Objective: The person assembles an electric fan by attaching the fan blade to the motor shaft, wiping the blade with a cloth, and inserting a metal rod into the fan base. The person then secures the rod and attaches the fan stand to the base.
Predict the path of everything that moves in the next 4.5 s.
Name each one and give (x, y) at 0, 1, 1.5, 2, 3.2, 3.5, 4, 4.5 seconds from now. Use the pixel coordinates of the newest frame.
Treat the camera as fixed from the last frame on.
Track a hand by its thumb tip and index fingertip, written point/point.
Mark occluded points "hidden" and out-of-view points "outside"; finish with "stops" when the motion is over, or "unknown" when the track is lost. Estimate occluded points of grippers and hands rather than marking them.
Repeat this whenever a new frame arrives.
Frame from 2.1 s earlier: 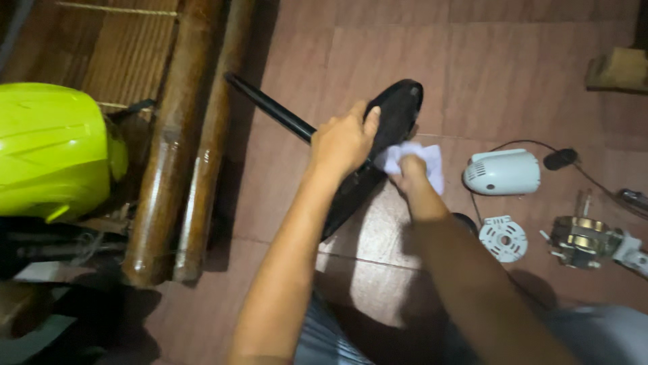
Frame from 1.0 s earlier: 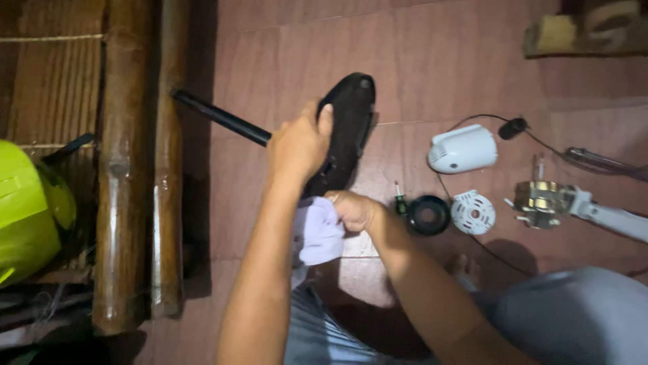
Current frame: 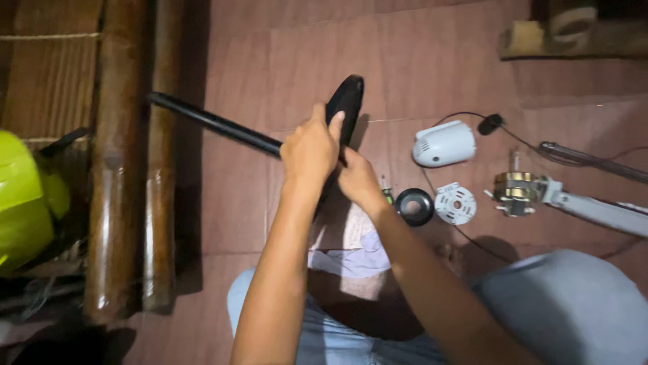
black round fan base with pole: (334, 152) (348, 144) (362, 194) (314, 169) (309, 176) stops
chrome metal rod: (595, 162) (595, 162) (595, 162) (595, 162) (595, 162) (595, 162) outside outside
left hand: (341, 115)/(323, 115) (360, 112)/(345, 110) (421, 187)/(416, 158) (361, 213)/(359, 188) (374, 206)/(372, 204) (449, 171)/(445, 163) (532, 181)/(528, 174) (517, 172)/(514, 164)
right hand: (336, 159)/(333, 148) (366, 111)/(357, 104) (429, 152)/(427, 153) (374, 181)/(372, 183) (370, 181)/(378, 191) (469, 172)/(474, 174) (574, 166)/(575, 163) (564, 175)/(572, 148)

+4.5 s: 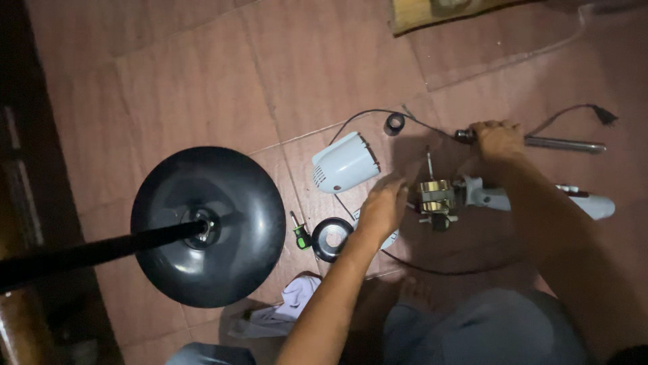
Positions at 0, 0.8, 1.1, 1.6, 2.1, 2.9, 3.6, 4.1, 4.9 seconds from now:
chrome metal rod: (531, 142) (269, 263) outside outside outside outside outside outside outside
left hand: (405, 188)/(403, 177) (335, 190)/(315, 158) (272, 232)/(251, 190) (164, 263)/(178, 237) (160, 238)/(182, 229) (168, 231)/(191, 216) (166, 240)/(197, 217) (190, 232)/(176, 230) (194, 219)/(160, 225)
right hand: (470, 161)/(473, 129) (343, 186)/(337, 161) (293, 214)/(282, 184) (282, 269)/(289, 248) (270, 305)/(258, 268) (282, 307)/(268, 265) (279, 309)/(267, 266) (283, 309)/(280, 274) (290, 321)/(291, 287)

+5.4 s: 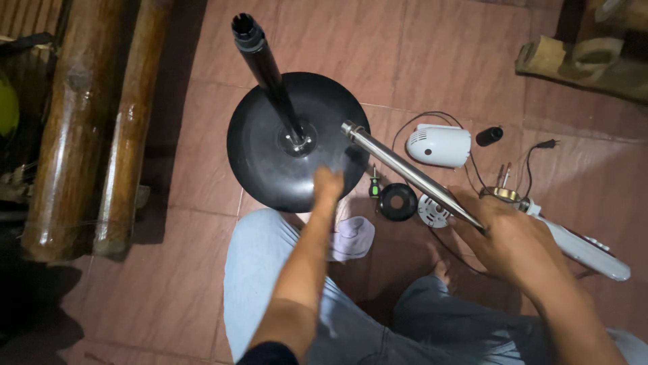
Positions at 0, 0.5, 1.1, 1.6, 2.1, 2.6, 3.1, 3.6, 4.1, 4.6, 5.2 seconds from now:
black round fan base with pole: (300, 142) (303, 140) (295, 147) (321, 141) (345, 151) (335, 146) (320, 137) (318, 123) (314, 120) stops
chrome metal rod: (413, 176) (423, 183) (434, 188) (476, 162) (430, 156) (306, 74) (277, 61) (325, 48) (397, 154) (357, 171) (343, 166)
left hand: (343, 163)/(321, 157) (308, 131)/(278, 132) (301, 131)/(287, 134) (297, 110)/(291, 121) (300, 105)/(304, 117) (294, 101)/(301, 115) (277, 96)/(272, 110) (308, 114)/(294, 105) (285, 93)/(276, 80) (279, 95)/(270, 84) (289, 94)/(279, 84)
right hand: (453, 222)/(454, 192) (457, 230)/(459, 194) (471, 241)/(476, 206) (517, 221)/(518, 181) (479, 218)/(482, 187) (353, 149)/(357, 109) (329, 130)/(328, 97) (361, 127)/(365, 91) (427, 209)/(433, 182) (383, 208)/(379, 192) (357, 199)/(354, 182)

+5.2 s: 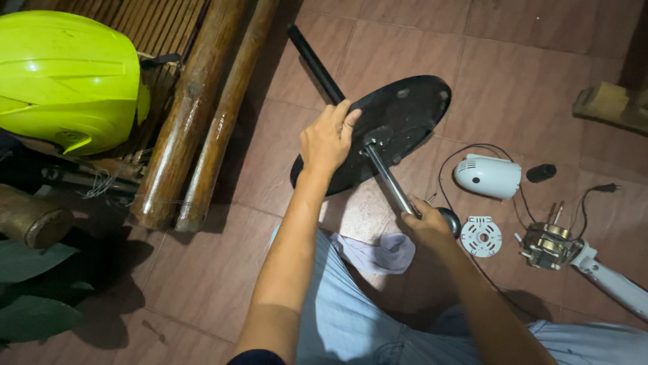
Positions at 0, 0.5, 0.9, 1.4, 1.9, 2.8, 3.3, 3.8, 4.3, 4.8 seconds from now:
black round fan base with pole: (373, 137) (368, 136) (368, 138) (368, 137) (365, 128) stops
chrome metal rod: (393, 184) (391, 177) (378, 166) (377, 160) (370, 148) (368, 152) (374, 155) (370, 151) (374, 152) (378, 154)
left hand: (357, 113)/(350, 104) (342, 108)/(336, 99) (347, 111)/(340, 101) (350, 112)/(342, 104) (349, 112)/(341, 102) (357, 113)/(348, 104) (351, 112)/(343, 103) (350, 112)/(342, 104) (355, 112)/(347, 103) (356, 112)/(348, 104)
right hand: (403, 215)/(402, 200) (402, 207)/(397, 188) (392, 185)/(403, 174) (393, 178)/(393, 175) (369, 162)/(373, 145) (367, 158)/(361, 160) (382, 163)/(382, 165) (370, 159)/(370, 147) (358, 165)/(364, 153) (378, 160)/(371, 164)

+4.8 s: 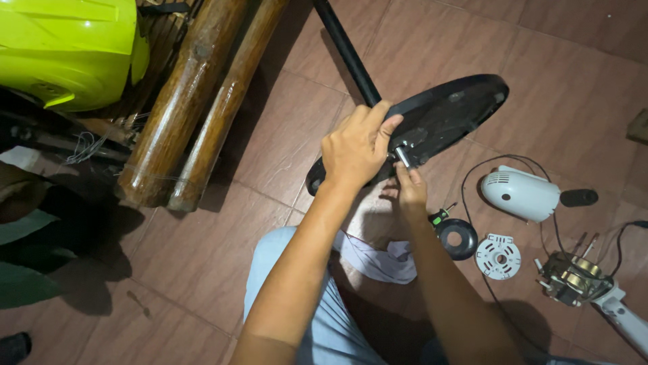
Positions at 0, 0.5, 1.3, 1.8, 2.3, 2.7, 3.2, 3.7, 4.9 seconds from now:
black round fan base with pole: (407, 136) (418, 138) (429, 140) (428, 140) (423, 136) (424, 139) (423, 144) (422, 148) (426, 149)
chrome metal rod: (403, 156) (407, 155) hidden hidden hidden (418, 170) (417, 181) (420, 188) (453, 221)
left hand: (398, 119)/(389, 106) (413, 124)/(402, 108) (429, 128)/(417, 113) (430, 128)/(417, 113) (418, 119)/(404, 107) (418, 117)/(406, 106) (424, 121)/(412, 109) (427, 125)/(415, 111) (434, 124)/(421, 109)
right hand: (402, 163)/(393, 166) (406, 153)/(404, 158) (399, 157)/(393, 150) (401, 167)/(403, 152) (402, 163)/(403, 155) (440, 190)/(430, 189) (428, 204)/(421, 201) (434, 200)/(426, 187) (468, 249)/(461, 250)

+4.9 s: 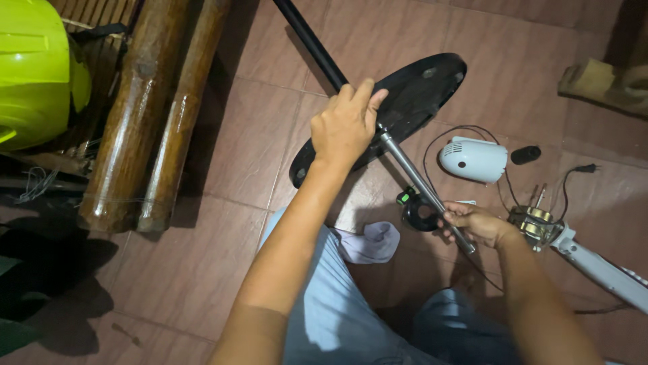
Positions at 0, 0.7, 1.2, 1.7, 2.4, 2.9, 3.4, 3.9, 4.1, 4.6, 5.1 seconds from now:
chrome metal rod: (426, 191) (419, 191) (417, 187) (407, 181) (388, 159) (389, 159) (386, 149) (390, 147) hidden hidden hidden
right hand: (444, 214)/(438, 216) (437, 217)/(424, 213) (432, 210)/(421, 204) (417, 185)/(411, 192) (384, 152)/(385, 144) (391, 170)/(388, 170) (378, 147)/(380, 143) (379, 145)/(384, 138) (377, 143)/(387, 140) (370, 155)/(363, 143) (367, 149)/(364, 146)

